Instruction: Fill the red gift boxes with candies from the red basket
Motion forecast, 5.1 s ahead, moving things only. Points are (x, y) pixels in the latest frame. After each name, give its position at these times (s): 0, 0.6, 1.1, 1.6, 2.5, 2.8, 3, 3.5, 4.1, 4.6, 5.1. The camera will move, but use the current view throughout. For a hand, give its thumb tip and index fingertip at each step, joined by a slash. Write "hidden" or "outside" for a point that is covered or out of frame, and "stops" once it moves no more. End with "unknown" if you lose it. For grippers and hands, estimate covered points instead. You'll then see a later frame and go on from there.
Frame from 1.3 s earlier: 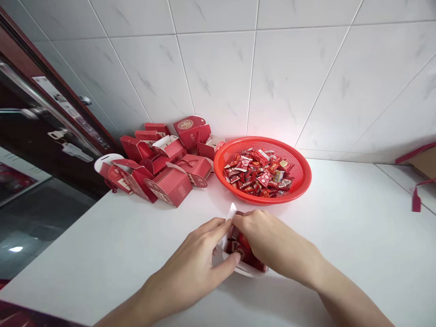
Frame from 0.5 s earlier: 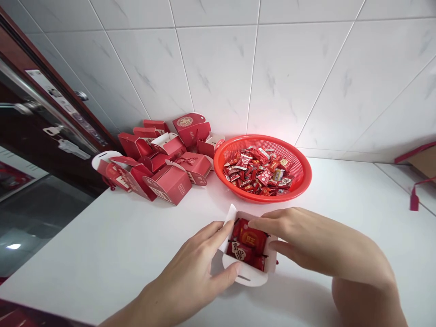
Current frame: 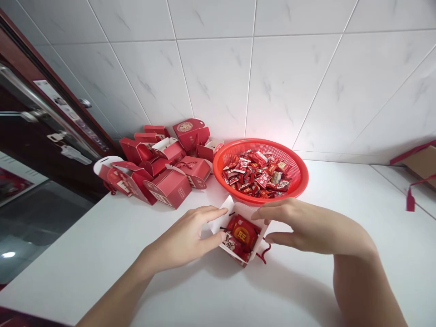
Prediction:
red gift box with cord handles: (242, 238) (244, 240) (244, 239) (242, 240) (255, 235) (256, 234) stops
left hand: (224, 231)/(229, 211) (229, 238)/(245, 244) (238, 246)/(243, 243) (235, 235)/(238, 223) (250, 227)/(249, 219) (250, 227)/(249, 220) (252, 235)/(250, 219) (251, 237)/(254, 221) (248, 215)/(248, 207) (248, 217)/(243, 207) (251, 219)/(243, 208)
right hand: (268, 237)/(256, 236) (262, 226)/(250, 231) (257, 222)/(244, 210) (256, 225)/(253, 221) (272, 227)/(267, 214) (274, 227)/(267, 220) (274, 227)/(267, 221) (270, 238)/(268, 221) (268, 236)/(269, 220) (274, 221)/(271, 221) (308, 216)/(305, 210)

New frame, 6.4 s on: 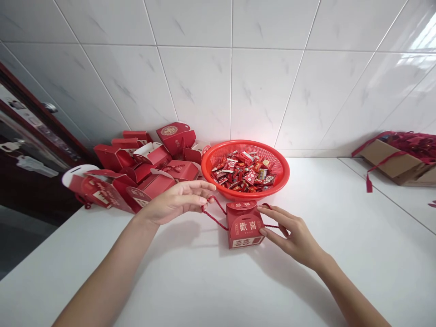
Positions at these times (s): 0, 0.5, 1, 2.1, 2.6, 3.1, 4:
red gift box with cord handles: (245, 225) (247, 225) (244, 232) (358, 219) (395, 224) (379, 217) (379, 217)
left hand: (210, 204)/(217, 192) (237, 221)/(241, 210) (238, 226)/(244, 209) (236, 218)/(239, 214) (200, 189)/(203, 188) (130, 161)/(127, 157) (109, 177)/(110, 175)
right hand: (262, 227)/(254, 208) (268, 222)/(263, 208) (256, 223)/(247, 229) (371, 191)/(374, 193) (418, 189)/(418, 201) (334, 203)/(334, 203) (231, 274)/(235, 287)

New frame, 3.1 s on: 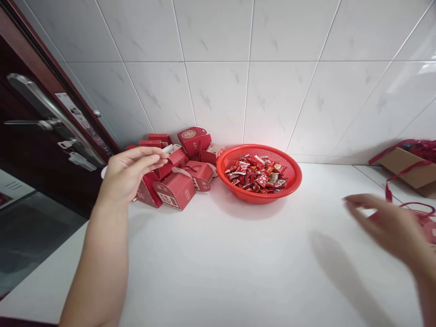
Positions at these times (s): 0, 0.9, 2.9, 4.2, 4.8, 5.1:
red floral pouch-shaped gift box: (149, 190) (149, 190) (208, 237) (238, 225) (242, 221) (242, 221)
red gift box with rounded flaps: (175, 190) (175, 190) (175, 190) (167, 195) (165, 192) (165, 192)
left hand: (164, 158)/(161, 154) (143, 171)/(143, 170) (199, 204)/(204, 197) (158, 188)/(164, 191) (227, 203)/(235, 214) (230, 206)/(241, 213)
right hand: (348, 207)/(349, 208) (243, 269)/(246, 282) (245, 257)/(243, 247) (254, 240)/(252, 213) (268, 228)/(274, 236) (283, 252)/(300, 263)

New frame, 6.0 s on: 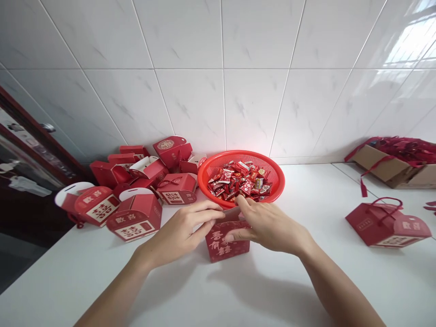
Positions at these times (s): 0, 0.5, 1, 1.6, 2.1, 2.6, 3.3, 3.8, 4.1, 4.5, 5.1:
dark wrapped candy: hidden hidden hidden hidden hidden hidden hidden (225, 182) (224, 182) (222, 181) (218, 169)
left hand: (211, 219)/(229, 221) (215, 224)/(224, 215) (203, 225)/(227, 212) (218, 188)/(223, 190) (222, 181)/(230, 180) (226, 192)/(232, 180) (219, 187)/(230, 183) (220, 188)/(224, 187) (221, 187)/(222, 189) (218, 187)/(222, 188) (218, 171)/(222, 166)
right hand: (224, 234)/(240, 220) (235, 222)/(243, 218) (246, 222)/(253, 218) (252, 193)/(251, 187) (248, 185)/(243, 183) (248, 179)/(240, 176) (250, 180)/(243, 178) (247, 180)/(244, 178) (247, 180)/(244, 179) (251, 181)/(246, 179) (239, 191)/(226, 188)

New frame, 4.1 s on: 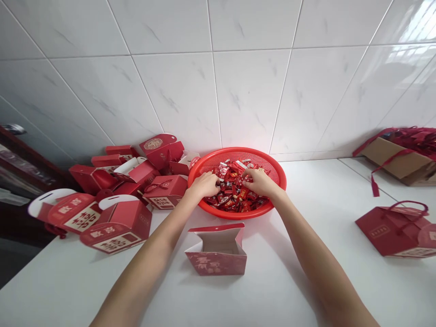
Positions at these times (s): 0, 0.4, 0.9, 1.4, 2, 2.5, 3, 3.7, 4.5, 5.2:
dark wrapped candy: (219, 183) (216, 183) (211, 169) (213, 171) (215, 169) (217, 165) (221, 164) (213, 160) (207, 157) (207, 157)
red and gold wrapped candy: hidden hidden hidden hidden (235, 173) (231, 168) (228, 171) (220, 168) (215, 162) (215, 163)
left hand: (215, 189)/(217, 191) (213, 190)/(216, 190) (211, 172)/(216, 166) (214, 175)/(218, 169) (214, 173)/(218, 166) (216, 167)/(218, 163) (223, 171)/(223, 162) (217, 166)/(213, 156) (209, 162)/(204, 154) (210, 162)/(205, 155)
right hand: (244, 181)/(241, 180) (248, 182)/(243, 180) (234, 194)/(221, 191) (246, 188)/(247, 187) (233, 180)/(231, 173) (224, 175)/(227, 173) (225, 179)/(229, 175) (240, 161)/(240, 160) (240, 161)/(239, 166) (245, 177)/(245, 178)

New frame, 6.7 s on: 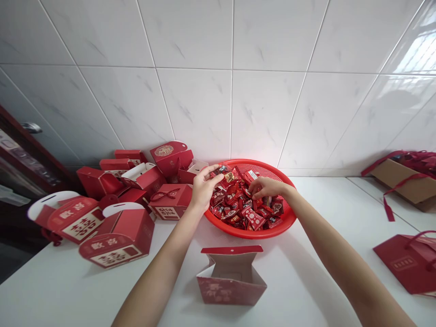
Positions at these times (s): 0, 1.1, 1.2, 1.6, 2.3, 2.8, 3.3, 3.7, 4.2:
dark wrapped candy: (222, 169) (222, 170) (222, 170) (222, 171) (225, 171) (233, 177) (233, 179) (233, 180) (227, 172)
red and gold wrapped candy: (230, 176) (230, 177) (230, 177) (230, 179) (230, 179) (235, 187) (237, 188) (236, 189) (236, 184)
red candy with round white label: hidden hidden hidden hidden (245, 183) (251, 178) (247, 181) (244, 182) (238, 173)
left hand: (226, 174)/(219, 166) (226, 175)/(219, 166) (226, 175)/(220, 166) (226, 177)/(223, 168) (227, 177)/(226, 174) (234, 181)/(233, 173) (237, 183)/(235, 175) (238, 185)/(236, 176) (232, 179)/(226, 167)
right hand: (252, 200)/(250, 196) (251, 191)/(244, 191) (249, 196)/(241, 191) (246, 194)/(245, 193) (242, 186)/(249, 184) (244, 172)/(246, 171) (242, 181)/(240, 177) (240, 183)/(239, 178) (242, 185)/(242, 172)

